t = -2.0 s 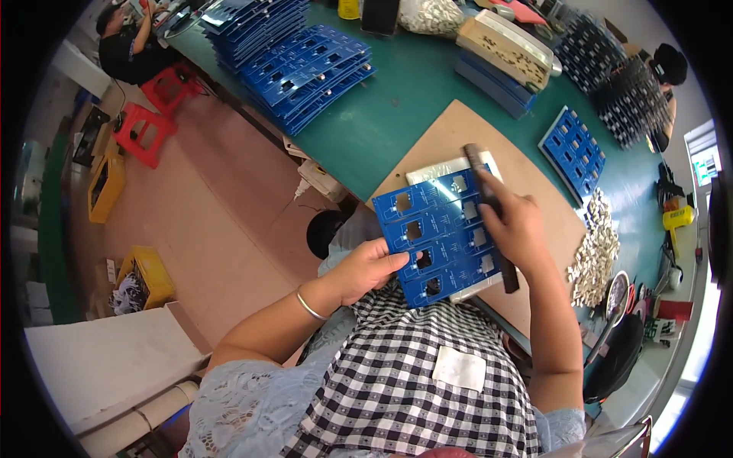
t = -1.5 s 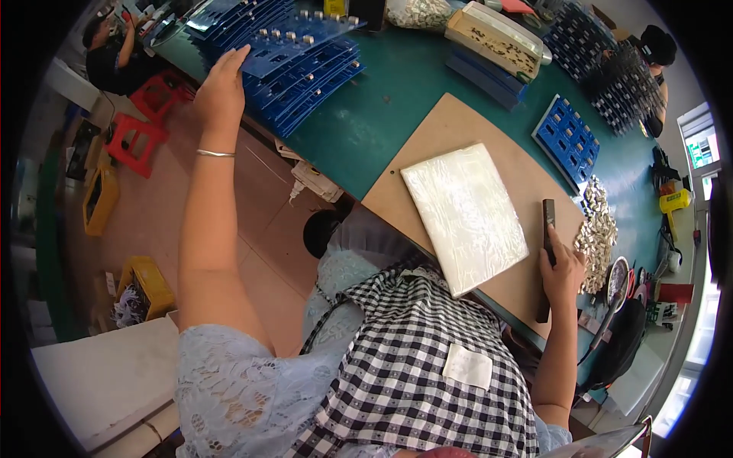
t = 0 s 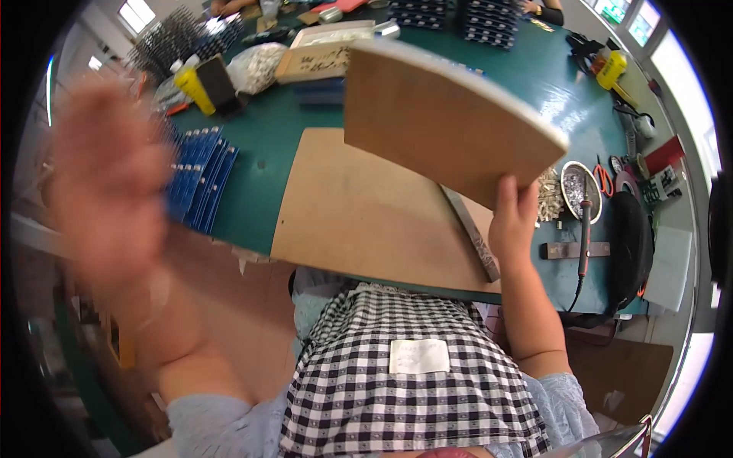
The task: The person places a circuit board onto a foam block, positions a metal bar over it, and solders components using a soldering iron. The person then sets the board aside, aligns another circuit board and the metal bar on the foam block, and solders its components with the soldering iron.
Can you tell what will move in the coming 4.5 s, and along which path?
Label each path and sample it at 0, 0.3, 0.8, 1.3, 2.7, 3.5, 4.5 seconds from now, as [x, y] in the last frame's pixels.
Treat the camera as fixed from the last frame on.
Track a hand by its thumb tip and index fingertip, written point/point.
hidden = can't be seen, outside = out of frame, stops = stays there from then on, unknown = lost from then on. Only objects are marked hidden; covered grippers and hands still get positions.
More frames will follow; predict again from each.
blue circuit board panel: [439, 96] [439, 96] [439, 96] [448, 101] [314, 256] [344, 235] [358, 232]
dark metal bar: [467, 227] [467, 227] [467, 227] [467, 227] [467, 227] [467, 227] [468, 207]
white foam block with brown backing: [447, 120] [476, 68] [448, 79] [456, 70] [327, 187] [395, 225] [374, 223]
right hand: [502, 174]/[500, 156] [521, 82]/[517, 86] [478, 84]/[489, 92] [490, 77]/[500, 83] [305, 196]/[299, 154] [396, 271]/[409, 231] [478, 235]/[489, 209]

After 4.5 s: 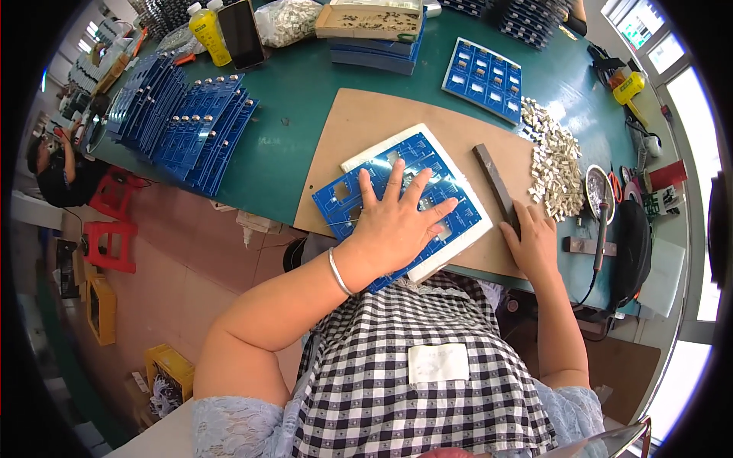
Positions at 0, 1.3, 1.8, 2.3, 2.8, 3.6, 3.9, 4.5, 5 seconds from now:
dark metal bar: [500, 195] [423, 170] [408, 195] stops
grey and red soldering iron: [602, 229] [602, 229] [602, 229] [592, 226] [463, 236] [506, 292] [499, 292] [491, 293] [488, 288]
thin solder wire: hidden hidden hidden hidden [427, 278] [404, 267] [410, 268] stops
left hand: [436, 227]/[451, 204] [393, 225]/[401, 213] [371, 214]/[383, 200] [346, 208]/[349, 197] [423, 279]/[418, 274] [381, 276]/[381, 275] [388, 279]/[391, 278] [388, 281]/[392, 280] [390, 275]/[394, 277]
right hand: [507, 223]/[518, 199] [432, 196]/[439, 171] [464, 197]/[471, 168] [601, 231]/[595, 219] [430, 294]/[458, 267] [513, 310]/[520, 286] [503, 303]/[509, 287] [495, 301]/[499, 290] [493, 293]/[496, 284]

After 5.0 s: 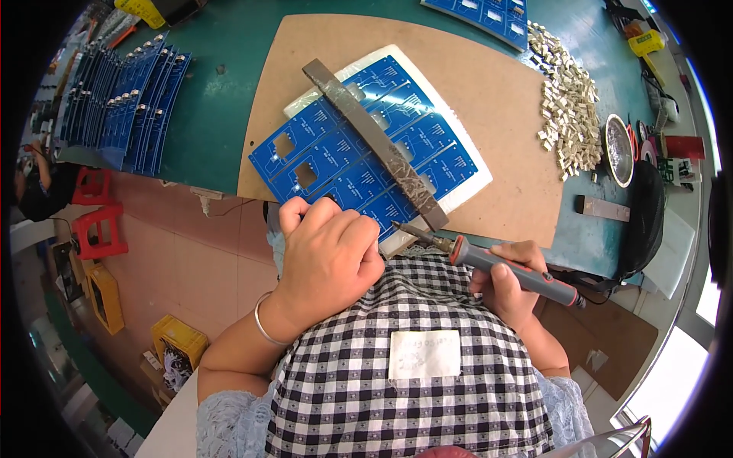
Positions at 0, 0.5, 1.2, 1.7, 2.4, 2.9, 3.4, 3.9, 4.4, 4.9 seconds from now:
grey and red soldering iron: [484, 261] [507, 263] [500, 273] [492, 271] [493, 262] [490, 254] [488, 248] [494, 242] [477, 238] [474, 237]
thin solder wire: [385, 231] [383, 228] [385, 235] [390, 235] [392, 224] [392, 217] [390, 212] [368, 209] [372, 207] [372, 204]
left hand: [360, 243]/[362, 248] [360, 233]/[362, 236] [360, 239]/[360, 252] [366, 241]/[368, 251] [371, 232]/[373, 240] [372, 228]/[373, 233] [370, 220]/[374, 222] [354, 218]/[350, 217] [358, 220]/[357, 224] [357, 215]/[356, 218]
right hand: [491, 268]/[494, 253] [514, 286]/[520, 256] [515, 295]/[513, 260] [503, 284]/[500, 259] [506, 277]/[502, 251] [505, 266]/[499, 245] [502, 259]/[497, 238] [507, 268]/[504, 234] [494, 253]/[487, 229] [496, 254]/[487, 228]

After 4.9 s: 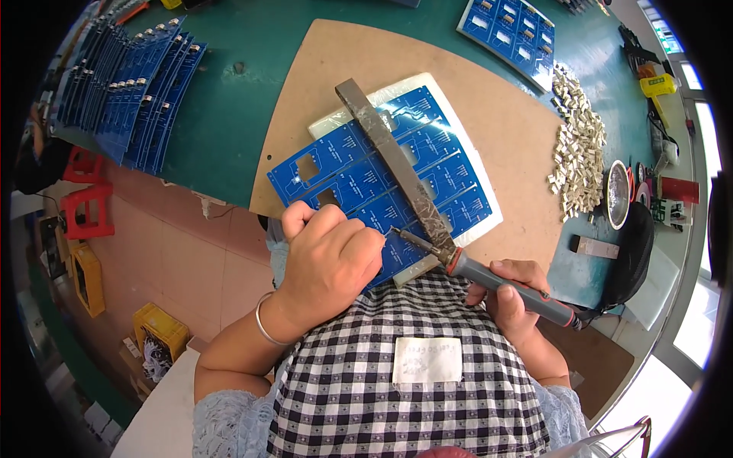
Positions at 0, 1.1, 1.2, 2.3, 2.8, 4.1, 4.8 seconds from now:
grey and red soldering iron: [481, 275] [486, 281] [487, 281] [479, 267] [505, 219] [470, 253] [465, 248]
thin solder wire: [387, 234] hidden hidden [389, 213] hidden [358, 210] [356, 201]
left hand: [371, 242]/[372, 247] [372, 235]/[375, 239] [373, 235]/[377, 239] [367, 221]/[372, 223] [383, 258]/[389, 253] [329, 220]/[327, 222] [335, 210]/[331, 213]
right hand: [499, 292]/[492, 266] [500, 305]/[500, 273] [498, 305]/[499, 273] [493, 291]/[489, 254] [487, 301]/[499, 257] [489, 277]/[478, 241] [486, 268]/[474, 235]

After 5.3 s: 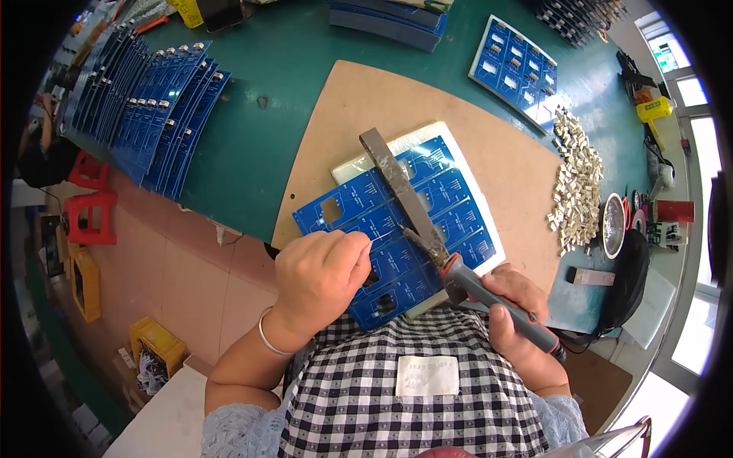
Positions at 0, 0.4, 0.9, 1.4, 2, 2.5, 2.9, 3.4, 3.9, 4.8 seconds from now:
grey and red soldering iron: [478, 289] [478, 286] [475, 284] [472, 278] [476, 271] [465, 264] [464, 264] [465, 261] [460, 262] [457, 251]
thin solder wire: [384, 235] [385, 232] [385, 232] [385, 226] [362, 219] [368, 216] [370, 213] [366, 201] [375, 200] [351, 190]
left hand: [362, 244]/[359, 247] [360, 245]/[360, 247] [363, 243]/[364, 245] [363, 238]/[364, 237] [338, 229]/[337, 228] [347, 225]/[348, 225] [349, 221]/[351, 223] [344, 207]/[345, 207] [355, 208]/[357, 207] [360, 195]/[357, 195]
right hand: [485, 310]/[484, 280] [488, 306]/[483, 274] [487, 304]/[482, 271] [487, 300]/[480, 268] [484, 299]/[481, 264] [480, 278]/[470, 252] [479, 278]/[468, 251] [477, 283]/[469, 250] [465, 279]/[465, 252] [464, 268]/[461, 239]

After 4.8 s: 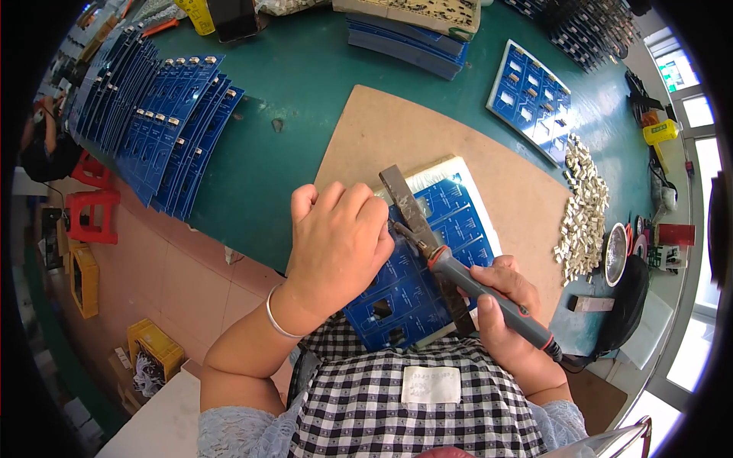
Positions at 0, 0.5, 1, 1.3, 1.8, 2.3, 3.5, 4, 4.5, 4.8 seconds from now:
grey and red soldering iron: [467, 284] [638, 214] [546, 213] [536, 248] [520, 254] [518, 252] [519, 240] [519, 237] [517, 232] [533, 230]
thin solder wire: [369, 222] [355, 217] [434, 206] [449, 209] [447, 210] [443, 209] [447, 195] hidden hidden hidden
left hand: [376, 224]/[373, 226] [339, 214]/[336, 215] [408, 209]/[415, 205] [423, 221]/[429, 216] [428, 224]/[432, 219] [424, 222]/[430, 217] [422, 205]/[428, 204] [423, 200]/[428, 198] [423, 194]/[428, 192] [444, 199]/[448, 193]
right hand: [473, 300]/[471, 272] [640, 226]/[639, 196] [563, 218]/[551, 205] [539, 255]/[542, 243] [524, 259]/[525, 245] [521, 256]/[518, 243] [520, 244]/[520, 233] [519, 240]/[519, 228] [516, 236]/[517, 223] [539, 236]/[532, 221]

